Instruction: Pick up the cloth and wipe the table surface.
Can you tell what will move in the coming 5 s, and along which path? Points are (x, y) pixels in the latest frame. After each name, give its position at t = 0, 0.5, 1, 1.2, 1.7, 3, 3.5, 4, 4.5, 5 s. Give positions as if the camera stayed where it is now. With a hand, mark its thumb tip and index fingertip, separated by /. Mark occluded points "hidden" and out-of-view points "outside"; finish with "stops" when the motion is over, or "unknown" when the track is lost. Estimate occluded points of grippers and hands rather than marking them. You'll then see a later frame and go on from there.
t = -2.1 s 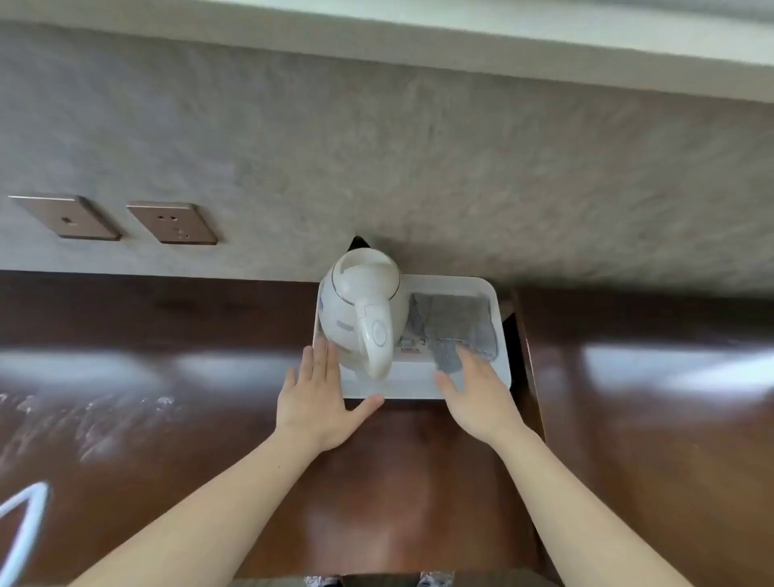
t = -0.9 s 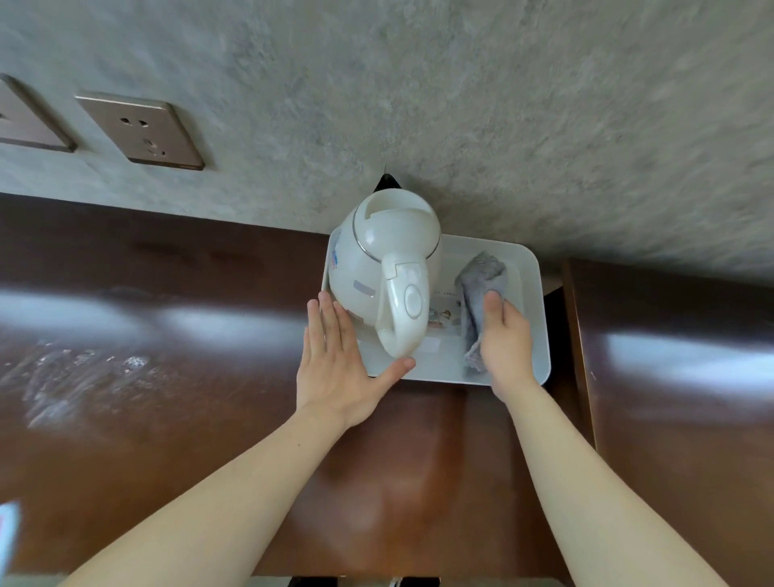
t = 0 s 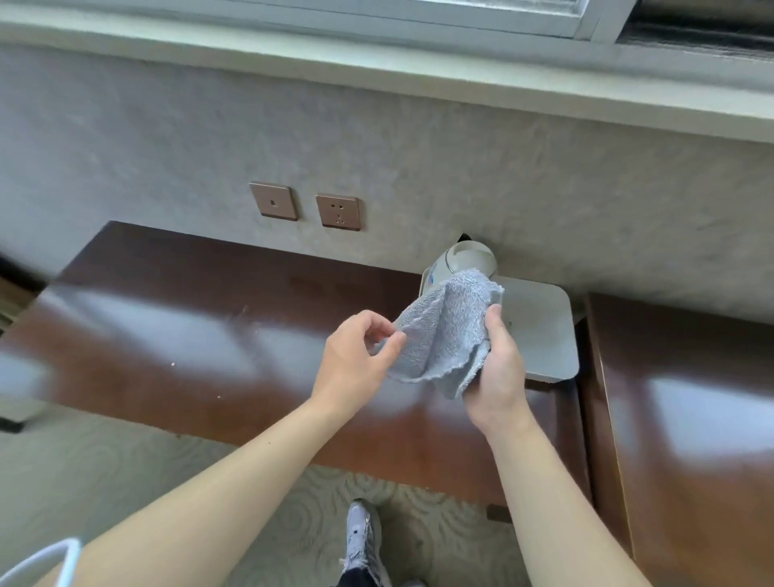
grey cleaning cloth: (447, 329) (291, 365) (304, 348) (323, 316) (343, 300) (251, 316) (243, 308) (222, 334) (235, 276) (183, 356)
left hand: (402, 336)/(395, 335) (283, 368)/(301, 371) (162, 346)/(172, 330) (171, 341)/(172, 311) (177, 330)/(170, 306) (178, 332)/(169, 306) (177, 330)/(166, 303) (177, 330)/(168, 305) (175, 330)/(166, 305) (154, 366)/(156, 335)
right hand: (491, 306)/(454, 299) (316, 340)/(290, 345) (314, 338)/(315, 334) (332, 309)/(327, 310) (332, 298)/(358, 306) (239, 323)/(255, 297) (228, 317)/(240, 293) (206, 348)/(225, 321) (219, 284)/(229, 262) (190, 360)/(178, 344)

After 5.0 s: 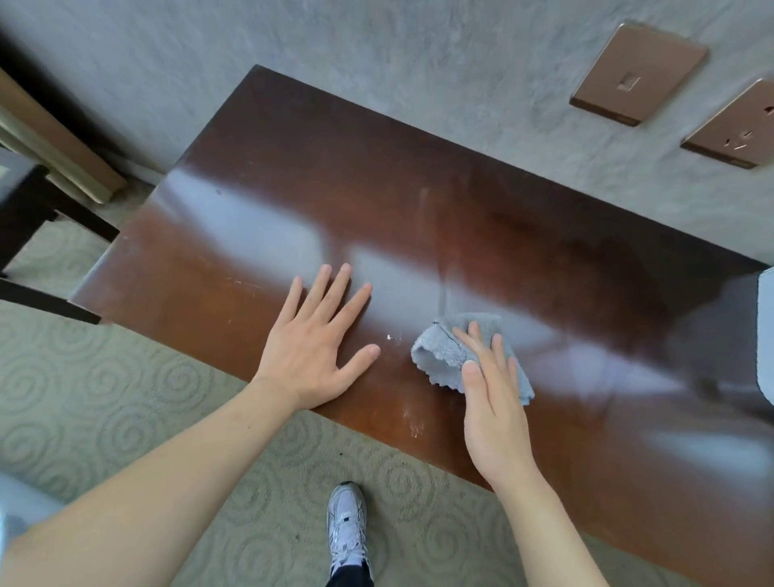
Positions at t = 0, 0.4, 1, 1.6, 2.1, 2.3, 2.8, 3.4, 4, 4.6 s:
grey cleaning cloth: (469, 357) (433, 339) (424, 189) (445, 294) (385, 163) (404, 185) (572, 226) (433, 335) (416, 216) (416, 399)
left hand: (374, 343)/(363, 284) (358, 345)/(344, 284) (361, 348)/(344, 285) (360, 348)/(343, 285) (361, 350)/(343, 286) (360, 351)/(343, 287) (361, 348)/(344, 284) (361, 345)/(344, 282) (363, 344)/(344, 282) (348, 327)/(336, 277)
right hand: (468, 362)/(445, 327) (397, 354)/(418, 305) (400, 200)/(413, 164) (417, 306)/(434, 264) (365, 168)/(373, 134) (386, 197)/(387, 162) (541, 210)/(576, 197) (405, 356)/(415, 307) (391, 229)/(398, 193) (378, 406)/(403, 358)

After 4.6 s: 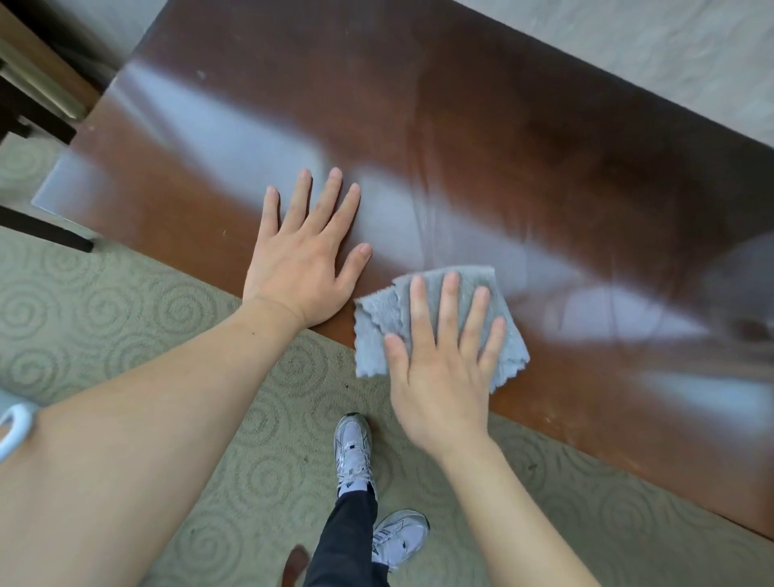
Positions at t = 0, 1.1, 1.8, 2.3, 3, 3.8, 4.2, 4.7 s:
grey cleaning cloth: (439, 324) (473, 131) (455, 315) (459, 150) (696, 281) (761, 271) (734, 220) (687, 214)
left hand: (363, 243)/(348, 185) (360, 243)/(346, 187) (362, 244)/(346, 189) (362, 244)/(347, 190) (510, 277)/(512, 234) (615, 295)/(597, 233) (616, 296)/(601, 235) (603, 296)/(583, 230)
right hand: (396, 331)/(425, 279) (436, 134)/(459, 94) (415, 323)/(440, 270) (424, 163)/(443, 119) (670, 278)/(698, 247) (733, 265)/(763, 236) (699, 222)/(729, 185) (649, 212)/(681, 175)

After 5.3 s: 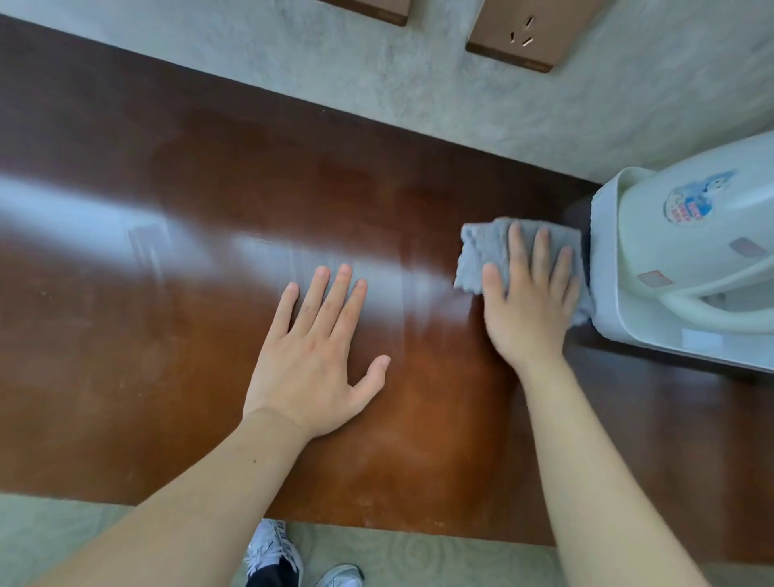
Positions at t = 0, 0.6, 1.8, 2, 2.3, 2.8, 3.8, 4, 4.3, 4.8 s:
grey cleaning cloth: (524, 267) (425, 192) (471, 340) (439, 487) (381, 484) (491, 377) (471, 307) (458, 380) (458, 226) (446, 319)
left hand: (379, 353)/(354, 283) (380, 351)/(354, 280) (372, 343)/(355, 278) stops
right hand: (496, 268)/(521, 231) (387, 194)/(408, 157) (439, 342)/(468, 301) (403, 486)/(440, 439) (348, 506)/(373, 444) (457, 378)/(488, 335) (441, 317)/(462, 271) (428, 389)/(452, 341) (431, 223)/(455, 186) (423, 332)/(434, 285)

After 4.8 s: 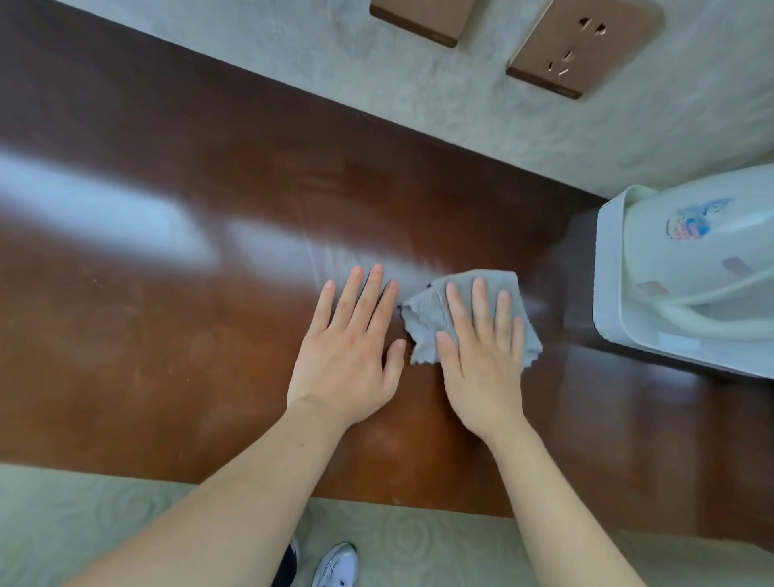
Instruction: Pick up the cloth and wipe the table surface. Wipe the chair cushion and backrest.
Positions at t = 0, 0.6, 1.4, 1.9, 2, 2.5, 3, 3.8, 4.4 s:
grey cleaning cloth: (470, 318) (467, 217) (484, 521) hidden hidden hidden outside outside outside
left hand: (399, 337)/(385, 282) (397, 340)/(385, 282) (397, 526)/(399, 466) unknown
right hand: (449, 330)/(459, 286) (445, 223)/(449, 185) (499, 486)/(455, 480) unknown

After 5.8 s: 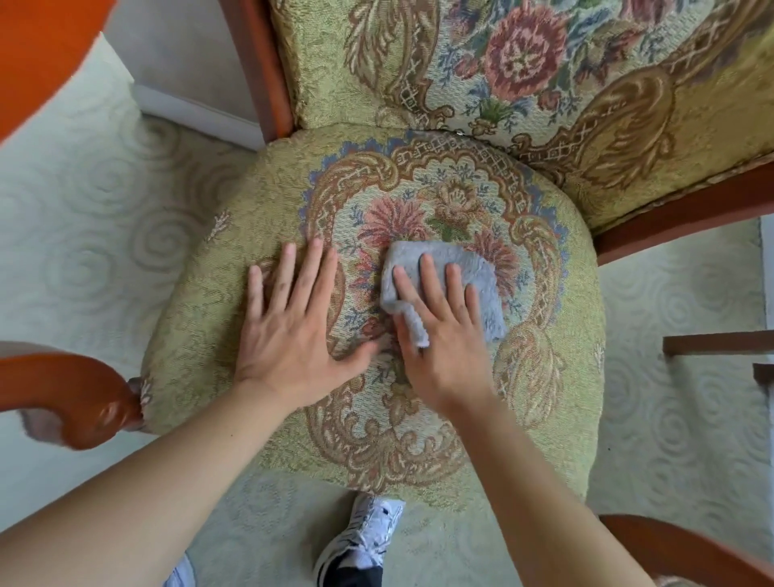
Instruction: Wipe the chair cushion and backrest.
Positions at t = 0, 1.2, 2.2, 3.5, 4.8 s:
grey cleaning cloth: (441, 290) (488, 231) (494, 358) (472, 220) (473, 252)
left hand: (373, 335)/(325, 249) (370, 372)/(338, 278) (397, 341)/(363, 259) stops
right hand: (401, 313)/(400, 267) (451, 243)/(459, 206) (445, 381)/(459, 335) (433, 238)/(437, 196) (436, 280)/(436, 236)

